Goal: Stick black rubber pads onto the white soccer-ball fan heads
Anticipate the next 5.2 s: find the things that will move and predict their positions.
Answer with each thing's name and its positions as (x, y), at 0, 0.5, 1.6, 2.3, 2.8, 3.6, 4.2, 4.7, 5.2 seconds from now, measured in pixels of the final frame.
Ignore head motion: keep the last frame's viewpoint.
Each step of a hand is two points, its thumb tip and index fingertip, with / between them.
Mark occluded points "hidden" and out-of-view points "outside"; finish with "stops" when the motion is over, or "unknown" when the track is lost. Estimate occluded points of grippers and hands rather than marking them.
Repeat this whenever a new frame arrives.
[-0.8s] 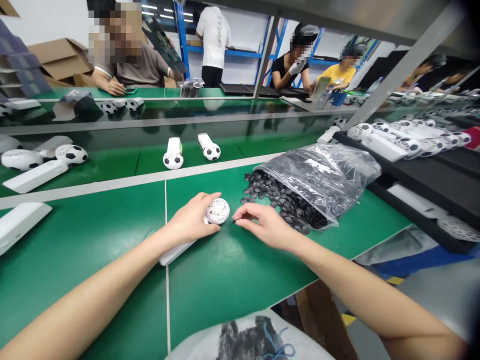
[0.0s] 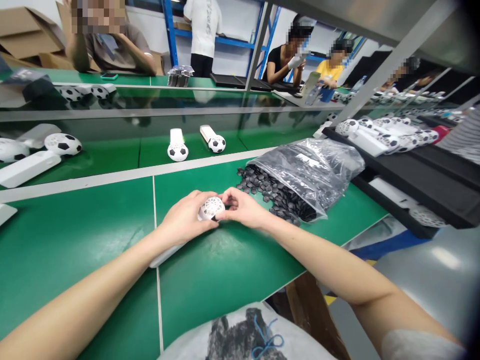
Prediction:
white soccer-ball handheld fan: (205, 215) (194, 212) (193, 208) (185, 199) (198, 200) (200, 199) (200, 197) (204, 196) (208, 199)
black rubber pad: (215, 218) (201, 221) hidden hidden hidden hidden hidden hidden hidden
black rubber pad: hidden (242, 197) (216, 217) hidden hidden hidden hidden hidden hidden
black rubber pad: hidden hidden hidden (231, 199) (227, 207) (211, 219) (211, 218) (209, 218) hidden
left hand: (217, 222)/(218, 197) (188, 215)/(217, 198) (219, 223)/(212, 198) (205, 218)/(208, 192) (196, 224)/(217, 202) (212, 222)/(217, 203) (210, 220)/(215, 200) (213, 221)/(217, 202) (205, 223)/(211, 202)
right hand: (220, 214)/(226, 201) (241, 202)/(243, 199) (219, 218)/(222, 217) (234, 198)/(233, 195) (232, 207)/(225, 208) (212, 219)/(213, 208) (214, 217)/(220, 202) (227, 198)/(230, 196) (244, 193)/(239, 193)

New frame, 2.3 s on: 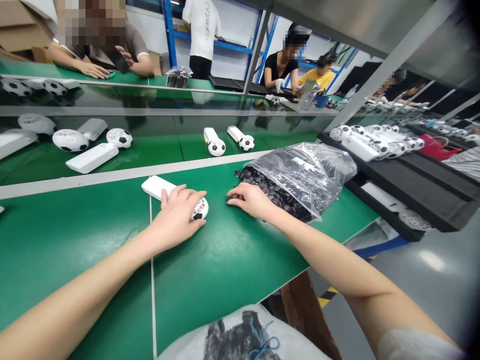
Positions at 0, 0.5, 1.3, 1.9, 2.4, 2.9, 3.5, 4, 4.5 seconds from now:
white soccer-ball handheld fan: (182, 200) (197, 201) (201, 199) (201, 201) (201, 200) (208, 203) (204, 197) stops
black rubber pad: (228, 201) (224, 209) (209, 221) (208, 219) (206, 220) hidden hidden hidden hidden
left hand: (202, 219)/(205, 193) (193, 225)/(215, 203) (209, 224)/(214, 205) (207, 222)/(212, 201) (210, 222)/(215, 203) (202, 225)/(208, 203) (192, 218)/(197, 195) (198, 212)/(198, 197) (198, 210)/(200, 197)
right hand: (231, 200)/(230, 197) (229, 209)/(222, 209) (209, 220)/(211, 210) (211, 219)/(217, 203) (224, 200)/(227, 198) (242, 195)/(236, 195) (210, 207)/(207, 207) (200, 209)/(200, 209) (201, 206)/(202, 206)

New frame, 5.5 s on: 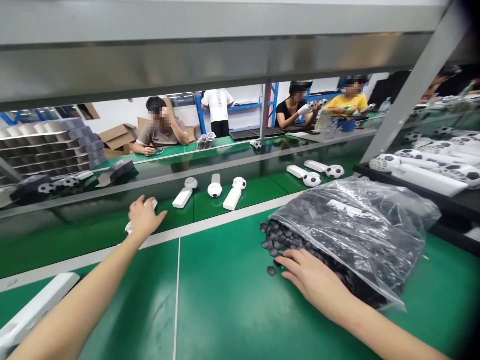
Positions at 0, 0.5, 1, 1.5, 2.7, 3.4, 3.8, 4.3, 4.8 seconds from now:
white soccer-ball handheld fan: (141, 218) (157, 216) stops
white soccer-ball handheld fan: (185, 192) (194, 196) (116, 282) (120, 276) stops
white soccer-ball handheld fan: (215, 186) (215, 186) (215, 186) (237, 179) (236, 281) (235, 285) (236, 287) (221, 273) (222, 269)
black rubber pad: (271, 271) (271, 271) (271, 271) hidden (257, 292) (247, 291) (249, 292) (232, 285) hidden
left hand: (165, 211)/(154, 200) (189, 208)/(184, 197) (132, 282)/(130, 246) (245, 190)/(244, 180) (239, 293)/(237, 248) (251, 298)/(245, 256) (247, 297)/(246, 257) (220, 280)/(241, 256) (216, 275)/(241, 253)
right hand: (286, 271)/(278, 262) (284, 267)/(280, 268) (291, 266)/(284, 271) (279, 280)/(271, 274) (262, 297)/(256, 295) (251, 296)/(254, 271) (256, 279)/(252, 257) (264, 247)/(263, 244) (262, 279)/(248, 273)

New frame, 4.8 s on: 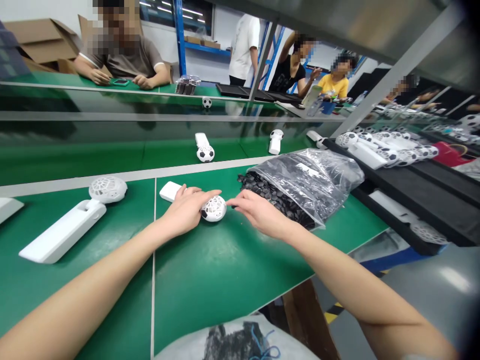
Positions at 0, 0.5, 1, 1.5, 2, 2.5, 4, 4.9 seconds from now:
white soccer-ball handheld fan: (201, 203) (200, 203) (200, 203) (211, 205) (214, 205) (212, 205) (215, 204) (210, 202)
black rubber pad: (232, 206) (219, 218) (216, 216) (216, 224) hidden hidden hidden hidden
left hand: (195, 208)/(220, 193) (222, 228)/(220, 193) (224, 225)/(220, 200) (227, 233)/(223, 204) (214, 233)/(226, 207) (210, 234)/(225, 206) (207, 224)/(217, 203) (202, 220)/(213, 199)
right hand: (238, 209)/(226, 205) (224, 218)/(221, 217) (216, 220)/(222, 206) (255, 195)/(253, 196) (245, 200)/(246, 198) (235, 217)/(225, 219) (250, 201)/(248, 200) (222, 213)/(217, 212)

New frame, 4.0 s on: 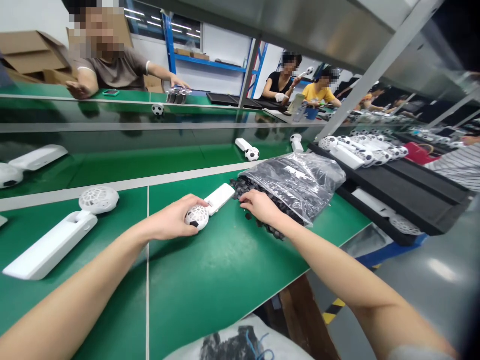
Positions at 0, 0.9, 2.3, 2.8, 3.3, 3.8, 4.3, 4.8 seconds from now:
white soccer-ball handheld fan: (206, 209) (202, 208) (177, 156) (183, 153) stops
white soccer-ball handheld fan: (24, 166) (24, 166) (24, 166) (95, 146) (163, 174) (217, 221) (214, 221) (213, 219)
black rubber pad: hidden hidden hidden hidden hidden (241, 216) (222, 229) (221, 228)
left hand: (200, 230)/(209, 208) (195, 225)/(205, 205) (181, 168)/(174, 158) (124, 153)/(115, 146) (174, 204)/(175, 176) (230, 234)/(221, 207) (227, 234)/(225, 201) (227, 233)/(226, 208)
right hand: (242, 205)/(240, 203) (214, 217)/(210, 217) (242, 203)/(243, 198) (251, 202)/(248, 199) (253, 202)/(247, 203) (246, 217)/(238, 216) (226, 230)/(227, 231) (225, 231)/(225, 207)

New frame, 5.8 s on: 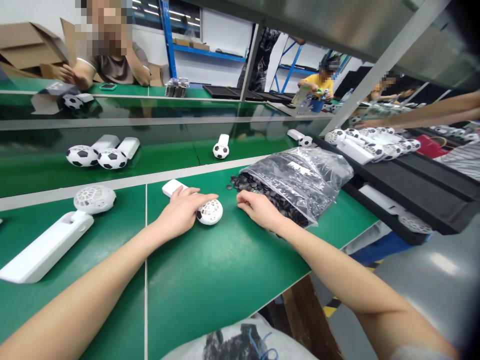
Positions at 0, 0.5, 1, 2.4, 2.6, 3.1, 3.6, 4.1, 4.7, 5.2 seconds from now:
white soccer-ball handheld fan: (198, 204) (199, 206) (197, 206) (194, 206) (193, 205) (196, 204) (201, 201) (206, 205) (207, 202) (207, 200)
black rubber pad: (239, 204) (230, 217) (224, 213) (214, 219) (214, 217) (214, 219) hidden hidden hidden hidden
black rubber pad: hidden hidden hidden hidden hidden hidden (231, 194) (222, 220) (215, 219) hidden
left hand: (189, 210)/(216, 198) (224, 221)/(226, 209) (223, 220)/(220, 204) (220, 226)/(215, 198) (219, 223)/(214, 198) (219, 224)/(216, 198) (217, 225)/(218, 202) (213, 231)/(222, 205) (216, 224)/(221, 207) (214, 224)/(210, 203)
right hand: (241, 205)/(239, 206) (229, 215)/(232, 213) (230, 215)/(226, 213) (217, 219)/(219, 219) (217, 217)/(222, 213) (223, 196)/(221, 194) (231, 196)/(231, 194) (224, 221)/(224, 222) (215, 222)/(223, 217) (245, 198)/(247, 196)

